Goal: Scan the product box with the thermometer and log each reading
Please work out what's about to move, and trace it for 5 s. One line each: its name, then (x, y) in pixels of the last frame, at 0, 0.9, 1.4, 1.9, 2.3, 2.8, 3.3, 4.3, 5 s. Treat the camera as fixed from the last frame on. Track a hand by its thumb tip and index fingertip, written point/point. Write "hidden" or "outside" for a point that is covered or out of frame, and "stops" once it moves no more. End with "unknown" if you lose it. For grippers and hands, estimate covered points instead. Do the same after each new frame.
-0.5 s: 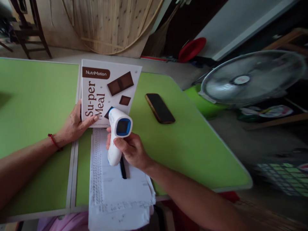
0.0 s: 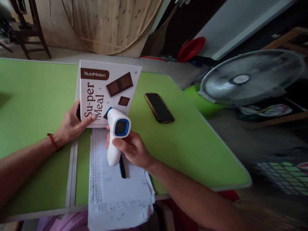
white and blue infrared thermometer: (117, 134) (140, 125) (136, 124) (134, 122) stops
black pen: (122, 167) (122, 167) (122, 167) (122, 167) (122, 149) (135, 152) (135, 138) stops
stack of white paper sheets: (119, 180) (119, 176) (122, 174) (122, 171) (123, 171) (123, 171) (129, 176) stops
left hand: (97, 117)/(91, 108) (111, 175)/(112, 151) (110, 189)/(113, 155) (109, 186)/(114, 151) (111, 185)/(114, 152) (112, 184)/(114, 152) (117, 196)/(120, 158) (115, 194)/(122, 155) (114, 194)/(121, 155)
right hand: (110, 140)/(113, 141) (132, 127)/(140, 127) (131, 125)/(137, 126) (126, 123)/(129, 122) (118, 132)/(112, 127) (117, 133)/(117, 128) (113, 134)/(113, 132) (111, 133)/(112, 136) (112, 133)/(113, 136)

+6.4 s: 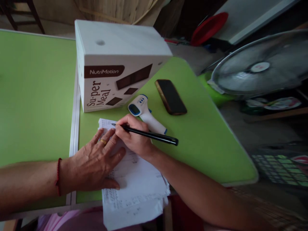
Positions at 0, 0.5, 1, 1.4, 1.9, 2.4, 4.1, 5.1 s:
white Super Meal product box: (118, 67) (118, 67) (118, 67) (118, 67) (118, 67) (118, 67) (113, 73) (120, 80)
white and blue infrared thermometer: (146, 114) (146, 114) (146, 114) (146, 114) (146, 114) (146, 114) (144, 114) (133, 136)
black pen: (146, 133) (146, 134) (145, 132) (145, 132) (144, 132) (150, 133) (124, 175) (124, 175)
stack of white paper sheets: (133, 173) (129, 172) (129, 169) (129, 170) (129, 170) (128, 171) (125, 181) (125, 181)
left hand: (117, 187)/(124, 148) (115, 181)/(116, 150) (118, 181)/(117, 150) (118, 181)/(118, 149) (117, 181)/(118, 148) (117, 181)/(117, 149) (102, 108)/(84, 76) (99, 100)/(92, 98)
right hand: (117, 125)/(118, 129) (119, 123)/(118, 126) (119, 123)/(117, 126) (119, 123)/(117, 126) (119, 123)/(116, 125) (122, 121)/(119, 122) (138, 116)/(143, 117) (123, 148)/(122, 141)

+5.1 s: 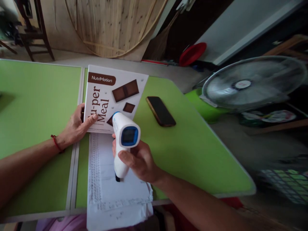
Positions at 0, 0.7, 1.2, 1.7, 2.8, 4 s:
white Super Meal product box: (115, 99) (114, 98) (114, 98) (114, 98) (113, 98) (113, 89)
white and blue infrared thermometer: (124, 142) (121, 139) (121, 138) (121, 139) (121, 138) (133, 120)
left hand: (98, 114)/(93, 112) (98, 114)/(92, 112) (98, 114)/(94, 111) (99, 115)/(95, 111) (99, 115)/(93, 112) (94, 113)/(83, 92)
right hand: (117, 153)/(117, 148) (114, 147)/(118, 148) (114, 147)/(118, 147) (113, 147)/(116, 146) (115, 146)/(117, 147) (129, 126)/(132, 119)

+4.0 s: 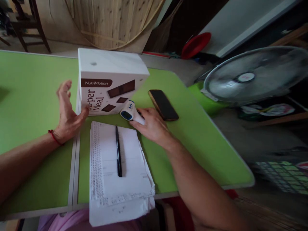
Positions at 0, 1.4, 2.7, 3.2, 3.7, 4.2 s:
black pen: (118, 151) (144, 133) (134, 138) stops
left hand: (94, 107)/(81, 84) (111, 194)/(111, 143) stops
right hand: (129, 120)/(133, 113) (113, 131)/(114, 130) (111, 132)/(108, 132) stops

